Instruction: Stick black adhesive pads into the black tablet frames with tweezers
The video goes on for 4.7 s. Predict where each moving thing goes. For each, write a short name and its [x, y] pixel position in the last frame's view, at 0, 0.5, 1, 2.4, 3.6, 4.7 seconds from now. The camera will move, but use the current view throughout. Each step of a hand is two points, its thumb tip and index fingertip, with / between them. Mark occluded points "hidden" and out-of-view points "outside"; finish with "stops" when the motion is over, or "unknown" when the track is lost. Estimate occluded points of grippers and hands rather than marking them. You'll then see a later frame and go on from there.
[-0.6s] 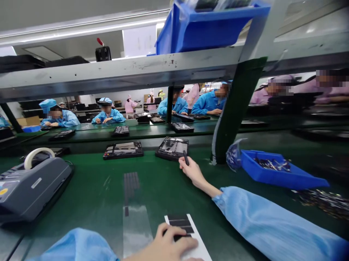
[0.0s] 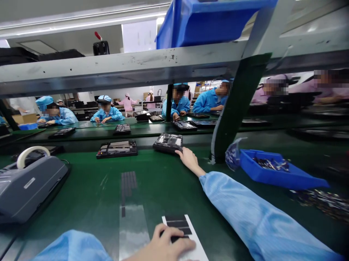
black tablet frame: [168, 144] [170, 146] [227, 215] [222, 225] stops
black tweezers: [186, 154] [187, 151] [324, 251] [206, 222] [209, 195] [163, 163]
left hand: outside outside [187, 260]/outside [180, 234]/[184, 237] [181, 211]/[192, 202] [189, 228]/[189, 220]
right hand: [174, 150]/[181, 152] [180, 146]/[182, 149] [301, 251]/[293, 242] [191, 228]/[196, 236] [194, 187]/[205, 202] [154, 168]/[158, 170]

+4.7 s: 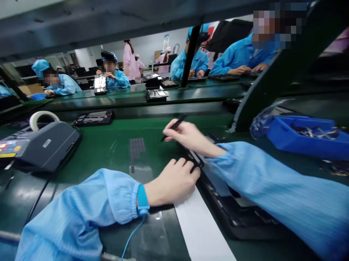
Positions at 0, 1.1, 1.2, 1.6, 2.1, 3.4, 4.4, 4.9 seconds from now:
black tablet frame: [226, 188] [226, 188] [226, 188] [226, 188] [226, 188] [226, 188] [232, 178] [208, 152]
black tweezers: [173, 128] [148, 136] [162, 134] [203, 142] [201, 139] [203, 140] [234, 142] [238, 140]
left hand: [192, 182]/[193, 177] [169, 185]/[167, 168] [166, 183]/[167, 167] [178, 161]/[180, 160] [182, 169]/[187, 164] [184, 179]/[197, 168] [196, 139]/[184, 154] [185, 123]/[173, 121]
right hand: [163, 132]/[167, 135] [142, 134]/[148, 139] [155, 133]/[161, 137] [192, 142]/[200, 149] [190, 140]/[197, 146] [194, 137]/[200, 142] [228, 129]/[234, 141] [233, 128]/[234, 141]

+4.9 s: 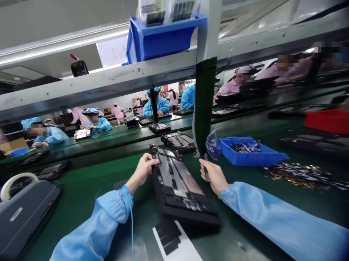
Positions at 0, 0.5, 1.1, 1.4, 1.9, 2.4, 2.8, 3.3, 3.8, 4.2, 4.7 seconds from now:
black tablet frame: [179, 187] [127, 157] [117, 157] stops
black tablet frame: [179, 141] [179, 141] [179, 141] [168, 144] [163, 144] [158, 143] [172, 173] [204, 218] stops
black tweezers: [206, 168] [203, 172] [187, 152] [184, 150] [178, 146] [173, 142] [218, 176] [209, 195] [196, 223] [195, 215] [205, 196]
left hand: [159, 161]/[151, 160] [124, 158]/[125, 159] [172, 208]/[177, 202] [181, 248]/[183, 236] [186, 259]/[183, 237] [182, 259]/[185, 241] [176, 247]/[186, 235] [178, 239]/[184, 237] [179, 245]/[182, 237] [178, 245]/[181, 237] [179, 219]/[185, 208]
right hand: [198, 158]/[204, 168] [192, 161]/[201, 171] [186, 154]/[186, 155] [185, 152]/[186, 145] [175, 152]/[180, 150] [166, 142]/[166, 145] [203, 173]/[201, 172] unknown

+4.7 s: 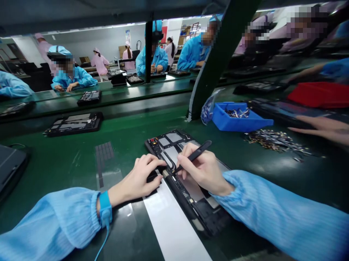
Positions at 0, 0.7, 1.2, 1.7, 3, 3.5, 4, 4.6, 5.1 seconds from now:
black tweezers: [193, 157] [188, 163] [136, 145] [109, 149] [110, 148] [160, 130] [164, 145] [165, 143] [167, 143]
left hand: [160, 176]/[167, 166] [160, 178]/[172, 173] [163, 192]/[165, 175] [145, 187]/[141, 165] [145, 185]/[140, 165] [141, 178]/[137, 167] [158, 181]/[163, 166] [157, 182]/[167, 171] [155, 183]/[168, 169]
right hand: [176, 155]/[186, 167] [173, 164]/[178, 173] [128, 150]/[131, 153] [103, 151]/[107, 153] [104, 150]/[108, 151] [146, 137]/[155, 142] [158, 146]/[163, 152] [159, 144]/[164, 150] [161, 142]/[164, 148]

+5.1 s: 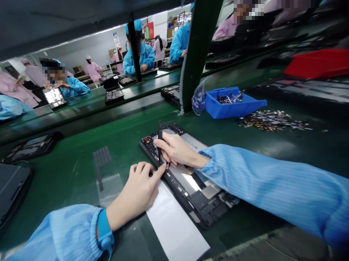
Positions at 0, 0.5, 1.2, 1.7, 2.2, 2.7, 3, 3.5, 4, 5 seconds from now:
black tablet frame: [188, 174] [188, 174] [188, 174] [175, 160] [138, 138] [101, 125] [77, 127] stops
black tablet frame: [171, 94] [171, 94] [171, 94] [171, 94] [171, 94] [171, 94] [171, 94] [155, 100] [150, 101] [179, 174]
black tweezers: [160, 141] [162, 141] [161, 139] [170, 134] [178, 129] [175, 131] [168, 113] hidden hidden [237, 191]
left hand: [154, 181]/[165, 167] [158, 184]/[168, 174] [172, 200]/[173, 176] [151, 142]/[146, 155] [112, 119]/[111, 122] [100, 127]/[103, 129] [131, 143]/[133, 150] [154, 191]/[156, 186] [153, 190]/[155, 186] [152, 189]/[155, 182]

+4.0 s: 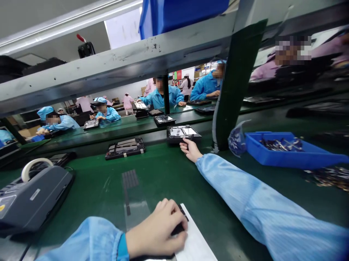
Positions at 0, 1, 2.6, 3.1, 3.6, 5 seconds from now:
black tablet frame: [183, 134] [227, 223] stops
black tweezers: hidden outside [212, 178] [217, 187] [224, 188] [155, 173]
right hand: [182, 137]/[179, 140] [260, 222]/outside [200, 180]/[210, 182] [202, 186]/[215, 190] [203, 186]/[219, 196] [145, 176]/[152, 177]

